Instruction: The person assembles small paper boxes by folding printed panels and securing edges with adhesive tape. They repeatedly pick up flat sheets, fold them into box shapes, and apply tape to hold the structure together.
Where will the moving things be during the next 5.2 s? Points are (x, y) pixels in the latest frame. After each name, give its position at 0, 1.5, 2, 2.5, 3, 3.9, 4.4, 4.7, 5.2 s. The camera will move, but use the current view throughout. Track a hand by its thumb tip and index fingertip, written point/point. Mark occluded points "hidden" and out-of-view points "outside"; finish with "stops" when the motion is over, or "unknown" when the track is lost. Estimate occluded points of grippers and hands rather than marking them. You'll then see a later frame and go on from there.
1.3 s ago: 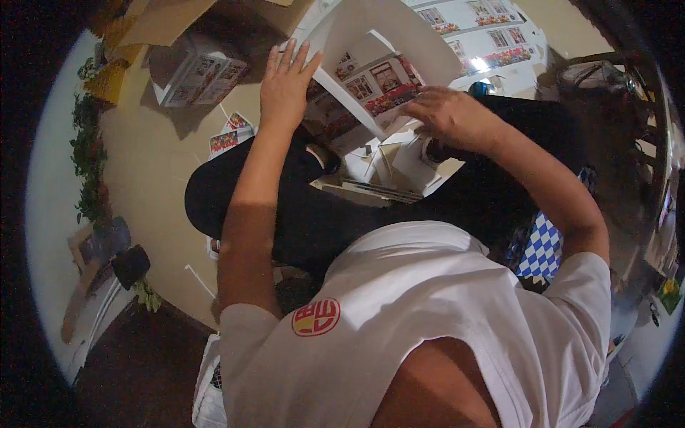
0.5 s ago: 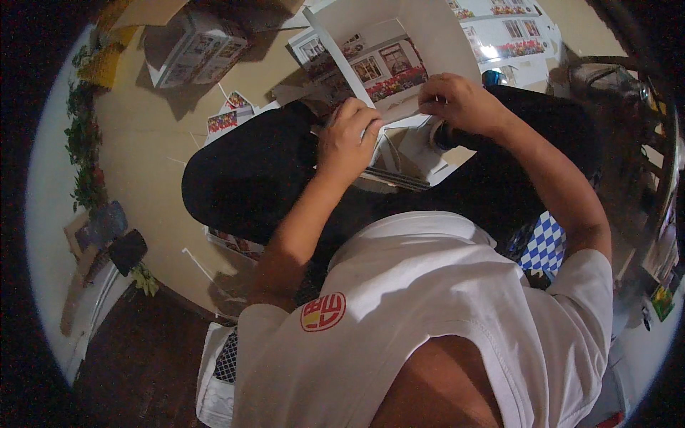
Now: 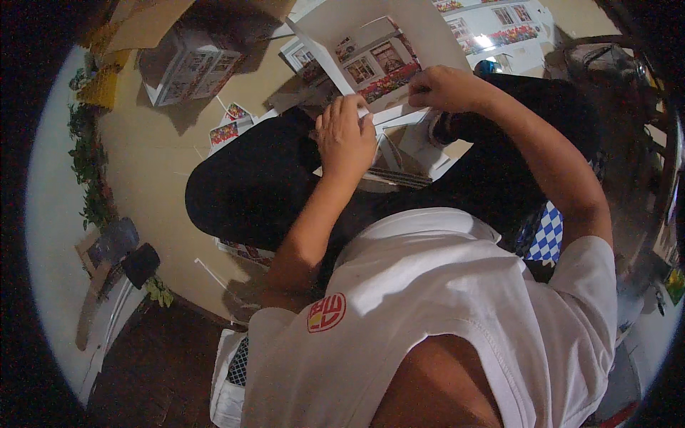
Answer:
white paper box with printed windows: (375, 56) (385, 39) (383, 40) (383, 36) (385, 37) (409, 67) (396, 60) (391, 59) (388, 59)
left hand: (368, 115)/(365, 109) (383, 120)/(388, 103) (380, 119)/(385, 103) (414, 101)/(414, 90) (442, 80)/(442, 75) (409, 41)/(404, 37) (409, 47)/(403, 44) (408, 55)/(401, 54) (412, 67)/(407, 68)
right hand: (416, 104)/(419, 99) (450, 80)/(449, 74) (467, 76)/(466, 70) (457, 74)/(455, 68) (458, 62)/(463, 64) (432, 49)/(431, 35) (427, 54)/(427, 42) (432, 63)/(432, 50) (439, 81)/(438, 66)

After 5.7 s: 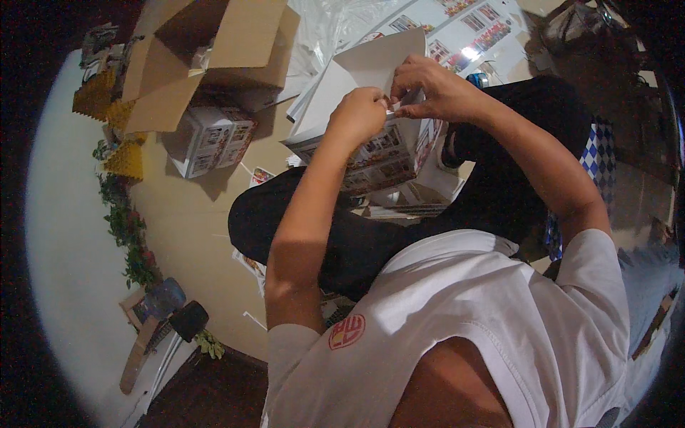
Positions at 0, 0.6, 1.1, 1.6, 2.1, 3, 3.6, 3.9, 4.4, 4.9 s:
white paper box with printed windows: (369, 110) (371, 117) (357, 76) (374, 75) (373, 77) (374, 78) (374, 75) (376, 75) (379, 70) (381, 84)
left hand: (384, 104)/(382, 103) (316, 118)/(312, 113) (312, 122)/(311, 118) (378, 153)/(365, 138) (369, 148)/(365, 141) (366, 142)/(366, 132) (387, 153)/(383, 128) (382, 150)/(378, 127) (378, 149)/(374, 129) (325, 139)/(335, 118)
right hand: (406, 113)/(400, 98) (418, 98)/(403, 77) (411, 60)/(401, 52) (447, 91)/(445, 85) (443, 92)/(444, 86) (438, 90)/(437, 87) (441, 94)/(433, 88) (449, 115)/(438, 97) (430, 126)/(416, 104) (450, 108)/(445, 102)

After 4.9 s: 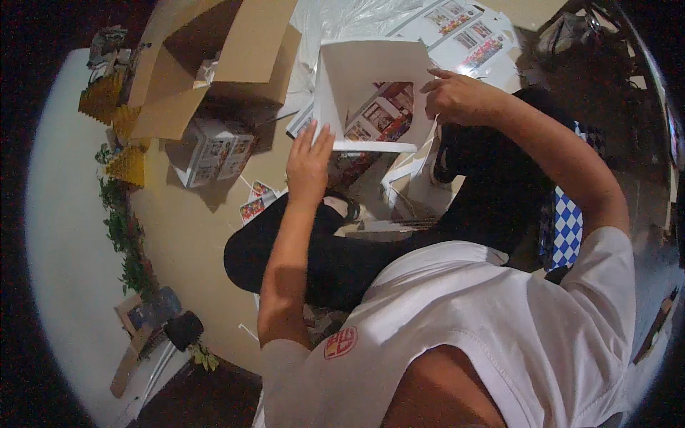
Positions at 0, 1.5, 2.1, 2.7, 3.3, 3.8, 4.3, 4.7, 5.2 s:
left hand: (320, 154)/(330, 134) (343, 161)/(338, 163) (353, 158)/(350, 156) (352, 155)/(351, 156) (413, 126)/(407, 128) (413, 120)/(408, 124) (418, 121)/(412, 122) (372, 151)/(367, 149) (364, 148)/(367, 146)
right hand: (438, 123)/(433, 117) (450, 117)/(446, 106) (443, 118)/(441, 112) (429, 117)/(431, 111) (432, 116)/(439, 108) (429, 108)/(444, 106) (429, 109)/(444, 104) (432, 106)/(446, 102) (433, 105)/(446, 102)

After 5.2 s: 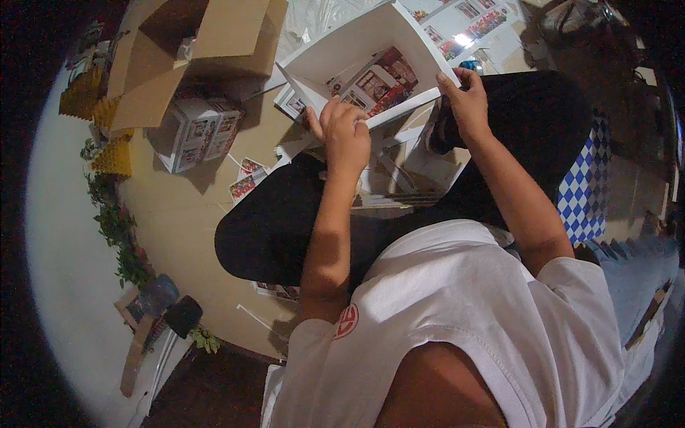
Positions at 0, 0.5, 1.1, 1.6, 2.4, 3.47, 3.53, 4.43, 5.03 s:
white paper box with printed windows: (367, 67) (364, 69) (368, 75) (366, 70) (371, 70) (372, 74) (373, 73) (394, 27) (386, 18)
left hand: (362, 120)/(366, 118) (358, 121)/(365, 118) (363, 137)/(361, 106) (354, 139)/(360, 109) (396, 121)/(391, 102) (445, 91)/(440, 96) (445, 92)/(439, 97) (428, 62)/(420, 62) (433, 49)/(430, 53)
right hand: (439, 75)/(452, 72) (416, 106)/(408, 87) (407, 125)/(382, 111) (408, 123)/(384, 106) (448, 82)/(446, 75) (591, 64)/(585, 54) (570, 66)/(564, 56) (482, 97)/(483, 96) (475, 92)/(475, 95)

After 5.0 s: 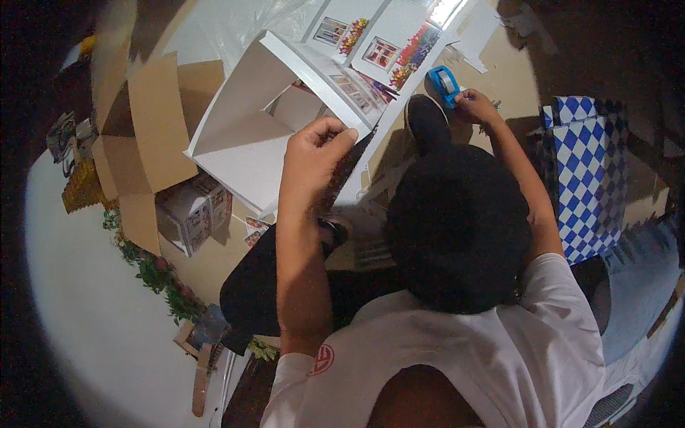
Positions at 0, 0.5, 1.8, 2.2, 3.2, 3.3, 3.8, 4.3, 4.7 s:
white paper box with printed windows: (280, 120) (295, 123) (282, 121) (285, 119) (283, 121) (283, 121) (281, 120) (272, 120) (265, 120)
left hand: (352, 133)/(352, 137) (352, 128)/(347, 134) (379, 84)/(386, 92) (377, 85)/(383, 88) (377, 85)/(379, 88) (376, 84)/(379, 89) (333, 55)/(342, 63) (316, 52)/(312, 41) (299, 50)/(295, 39)
right hand: (454, 98)/(455, 100) (460, 110)/(459, 111) (384, 71)/(391, 39) (384, 66)/(402, 42) (379, 81)/(382, 71) (382, 82)/(382, 72) (383, 83)/(391, 86) (348, 46)/(339, 26) (286, 28)/(287, 27)

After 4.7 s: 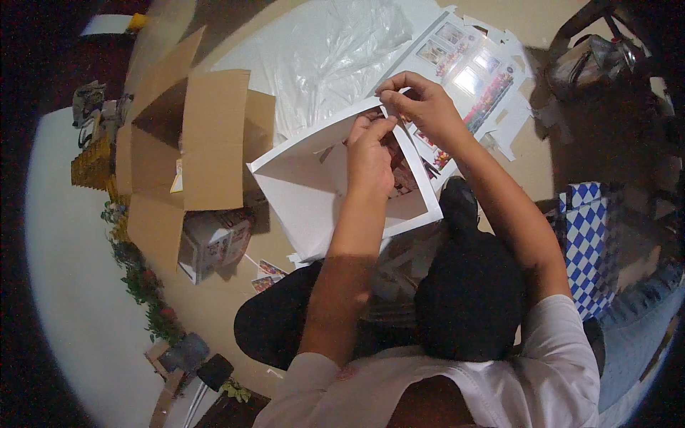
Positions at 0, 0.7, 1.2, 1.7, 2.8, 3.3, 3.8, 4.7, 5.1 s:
white paper box with printed windows: (342, 177) (349, 176) (371, 176) (374, 176) (360, 175) (346, 180) stops
left hand: (391, 120)/(385, 107) (378, 105)/(382, 109) (366, 105)/(368, 110) (358, 110)/(363, 111) (370, 115)/(368, 117) (393, 108)/(390, 105) (392, 111)/(394, 106) (392, 109)/(393, 102) (387, 106)/(388, 101)
right hand: (385, 96)/(382, 94) (401, 104)/(393, 94) (495, 192)/(495, 184) (486, 187)/(487, 189) (486, 201)/(483, 204) (422, 102)/(422, 111) (403, 108)/(407, 117) (404, 103)/(423, 117) (403, 104)/(421, 113)

